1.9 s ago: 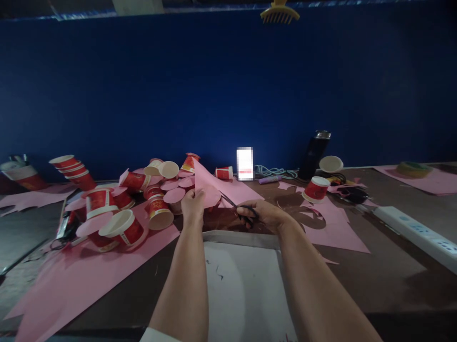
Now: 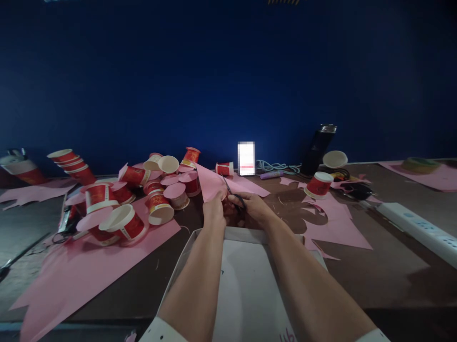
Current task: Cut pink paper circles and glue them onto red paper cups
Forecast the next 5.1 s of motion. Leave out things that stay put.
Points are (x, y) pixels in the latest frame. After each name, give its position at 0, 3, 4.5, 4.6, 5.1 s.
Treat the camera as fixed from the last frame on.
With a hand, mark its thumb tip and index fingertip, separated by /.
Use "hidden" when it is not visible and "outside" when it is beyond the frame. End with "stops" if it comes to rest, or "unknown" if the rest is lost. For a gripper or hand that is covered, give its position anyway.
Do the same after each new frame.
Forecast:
black-handled scissors: (233, 196) (232, 201) (229, 206) (229, 207) (229, 200)
pink paper sheet: hidden (212, 181) (212, 181) (212, 181) (219, 175)
right hand: (230, 200)/(227, 200) (230, 206)/(226, 203) (229, 213)/(227, 213) (229, 215)/(227, 216) (229, 204)/(225, 207)

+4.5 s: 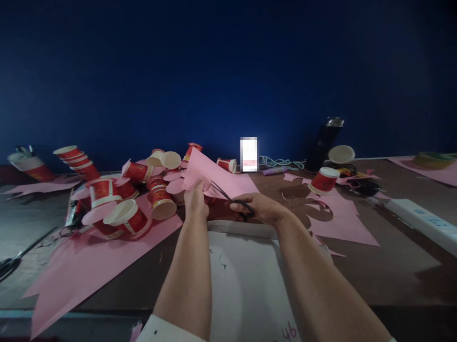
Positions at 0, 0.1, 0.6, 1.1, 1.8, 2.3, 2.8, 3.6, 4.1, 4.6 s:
black-handled scissors: (231, 200) (232, 201) (232, 195) (230, 191) (229, 191) (230, 190) stops
pink paper sheet: (214, 177) (214, 177) (221, 170) (224, 170) (223, 169) (223, 169) (223, 169) (224, 169) (224, 168) hidden
left hand: (204, 179)/(201, 178) (205, 179)/(201, 178) (213, 181)/(209, 180) (220, 182)/(217, 182) stops
right hand: (232, 207)/(229, 208) (231, 209)/(230, 211) (231, 199)/(227, 202) (227, 194)/(226, 200) (227, 194)/(228, 200) (228, 194)/(225, 196) (229, 197)/(225, 193) stops

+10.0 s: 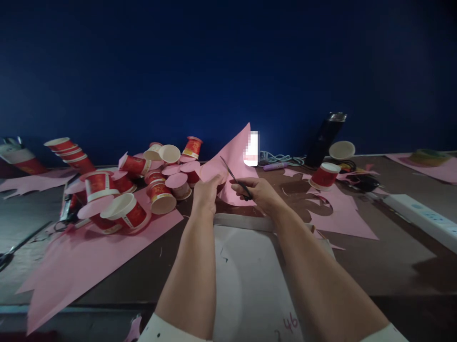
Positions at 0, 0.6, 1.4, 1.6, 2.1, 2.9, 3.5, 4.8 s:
pink paper sheet: hidden (234, 164) (234, 167) (233, 169) (232, 174) (233, 175) (233, 177) (238, 177)

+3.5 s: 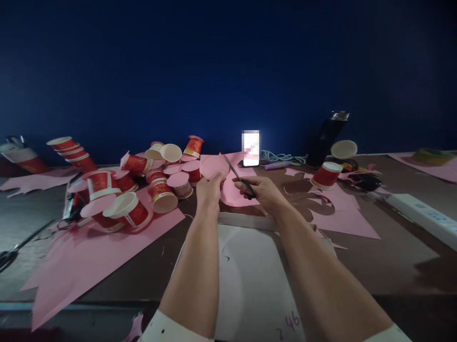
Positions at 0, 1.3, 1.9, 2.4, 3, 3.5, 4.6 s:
black-handled scissors: (239, 179) (239, 182) (241, 184) (242, 184) (244, 184) (241, 184) (274, 178)
pink paper sheet: (235, 177) (241, 176) hidden hidden (245, 178) (242, 176) (256, 180)
right hand: (235, 184)/(232, 180) (235, 187)/(233, 183) (236, 187)/(234, 183) (236, 186)/(234, 182) (236, 185)/(235, 183) (236, 186)/(235, 183) (272, 163)/(270, 174)

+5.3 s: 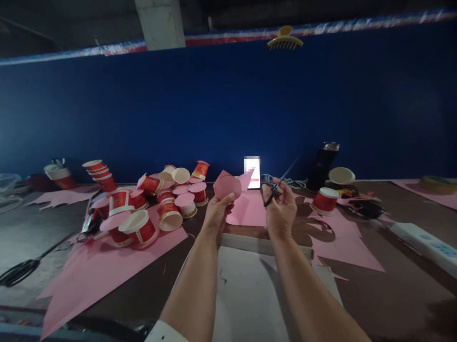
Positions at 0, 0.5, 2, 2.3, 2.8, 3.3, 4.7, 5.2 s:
black-handled scissors: (276, 185) (262, 189) (253, 197) (241, 202) stops
pink paper circle cutout: (228, 186) (243, 198) (235, 193) (217, 189) (226, 189) stops
left hand: (234, 193)/(232, 193) (245, 208)/(243, 208) (240, 197)/(237, 199) (224, 194)/(221, 194) (234, 191)/(232, 194) stops
right hand: (266, 186)/(274, 178) (252, 194)/(256, 187) (242, 197)/(246, 195) (235, 201)/(234, 202) (236, 201)/(235, 200) (235, 205)/(233, 201) stops

